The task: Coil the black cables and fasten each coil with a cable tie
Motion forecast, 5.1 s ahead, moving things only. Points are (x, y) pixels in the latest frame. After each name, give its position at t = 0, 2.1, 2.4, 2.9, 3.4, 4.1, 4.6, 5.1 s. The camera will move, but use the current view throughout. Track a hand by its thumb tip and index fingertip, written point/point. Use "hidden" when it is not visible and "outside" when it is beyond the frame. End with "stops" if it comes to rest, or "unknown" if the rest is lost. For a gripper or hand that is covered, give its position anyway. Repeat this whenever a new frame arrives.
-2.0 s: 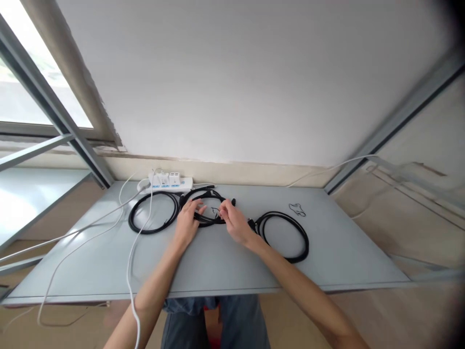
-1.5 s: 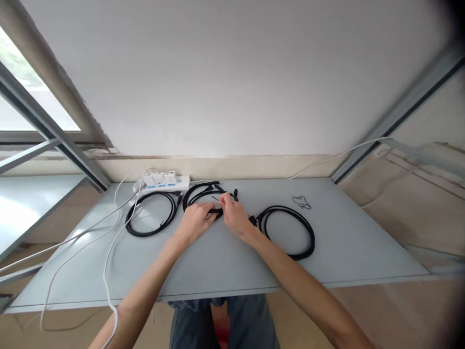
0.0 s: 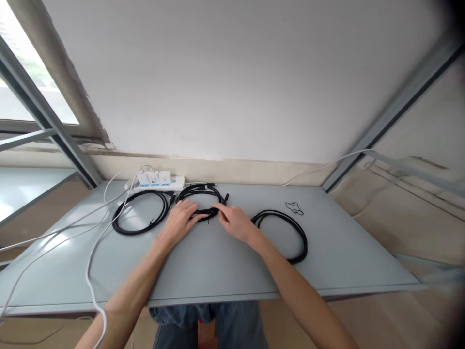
left hand: (206, 215)/(194, 219) (211, 237)/(225, 248) (211, 215)/(211, 213) (206, 217)/(202, 222) (205, 215)/(201, 222) (207, 220)/(202, 224) (207, 218)/(208, 220) (210, 220)/(207, 224)

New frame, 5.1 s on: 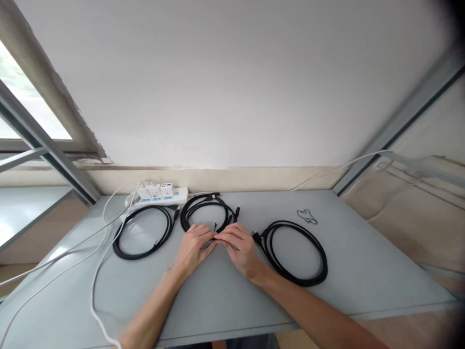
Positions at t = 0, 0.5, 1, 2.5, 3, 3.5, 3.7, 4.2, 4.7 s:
left hand: (219, 240)/(215, 243) (218, 239)/(214, 241) (214, 238)/(212, 242) (219, 238)/(216, 237) (213, 236)/(211, 242) (218, 238)/(216, 236) (219, 239)/(216, 237) (216, 237)/(216, 234) (217, 237)/(213, 237)
right hand: (218, 240)/(213, 238) (219, 237)/(216, 241) (218, 246)/(217, 247) (224, 235)/(221, 236) (217, 239)/(215, 244) (224, 233)/(219, 235) (222, 237)/(224, 229) (217, 239)/(222, 237) (222, 238)/(217, 239)

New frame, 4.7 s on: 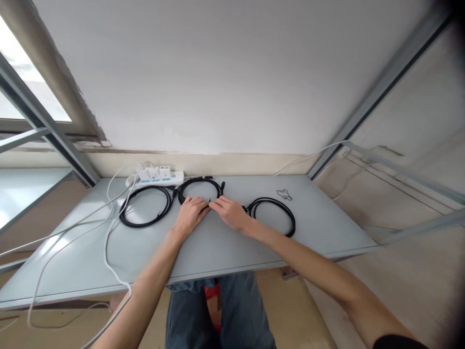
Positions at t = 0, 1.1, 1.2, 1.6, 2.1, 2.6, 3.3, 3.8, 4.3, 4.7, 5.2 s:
coiled black cable: (200, 193) (199, 192) (198, 192) (196, 193) (197, 192) (196, 192) (198, 192) (199, 192) (175, 170) (214, 179) (224, 186)
left hand: (211, 207)/(208, 209) (210, 205)/(209, 204) (208, 204)/(208, 204) (208, 205)/(207, 205) (208, 206)/(203, 210) (207, 205)/(203, 209) (209, 206)/(207, 209) (210, 204)/(204, 208) (153, 183)/(156, 200) (188, 174)/(186, 191) (204, 188)/(191, 173)
right hand: (215, 208)/(211, 209) (213, 203)/(216, 202) (212, 202)/(214, 202) (212, 200)/(216, 197) (207, 207)/(203, 210) (206, 205)/(200, 207) (210, 206)/(217, 193) (229, 185)/(233, 182) (226, 195)/(227, 194) (227, 192)/(220, 189) (243, 184)/(244, 194)

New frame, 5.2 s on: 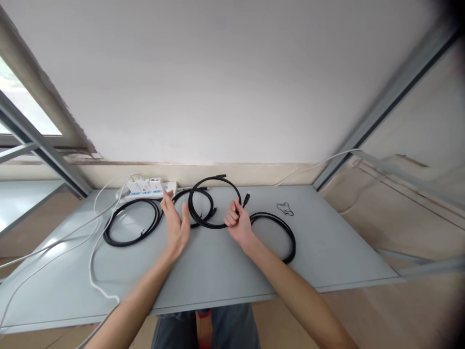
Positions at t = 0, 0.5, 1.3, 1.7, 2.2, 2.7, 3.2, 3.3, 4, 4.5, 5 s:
coiled black cable: (215, 202) (215, 209) (196, 205) (197, 206) (195, 206) stops
black twist tie: hidden hidden (283, 206) (277, 204) (247, 175) (208, 212) (204, 213) (204, 213) (199, 213) (199, 218) (200, 218)
left hand: (190, 206)/(176, 189) (222, 228)/(217, 222) (204, 218)/(198, 224) (204, 220)/(199, 223) (205, 218)/(197, 224) (205, 219)/(198, 224) (200, 214)/(193, 220) (201, 215)/(194, 221) (201, 215)/(195, 222) (206, 226)/(196, 228) (206, 223)/(203, 224)

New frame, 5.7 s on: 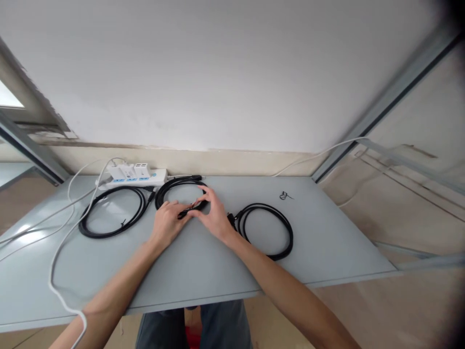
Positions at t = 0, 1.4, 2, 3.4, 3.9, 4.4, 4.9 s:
left hand: (194, 211)/(193, 208) (192, 212)/(187, 217) (195, 216)/(194, 217) (194, 216)/(191, 220) (195, 215)/(194, 218) stops
right hand: (192, 208)/(199, 186) (187, 214)/(186, 218) (193, 208)/(192, 200) (193, 212)/(186, 217) (196, 208)/(194, 204) (196, 211)/(190, 217) (192, 213)/(187, 217)

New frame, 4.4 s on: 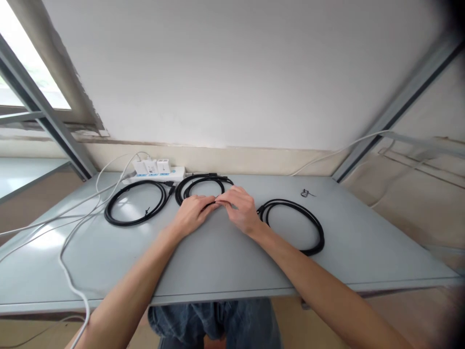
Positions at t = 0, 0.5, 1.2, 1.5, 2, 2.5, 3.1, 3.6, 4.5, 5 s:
right hand: (221, 197)/(214, 205) (217, 199)/(211, 204) (222, 198)/(211, 183) (219, 199)/(221, 183) (217, 198)/(224, 193) (216, 195)/(220, 198) (218, 198)/(210, 197) (219, 200)/(208, 201) (218, 202)/(226, 196) (220, 203)/(211, 202)

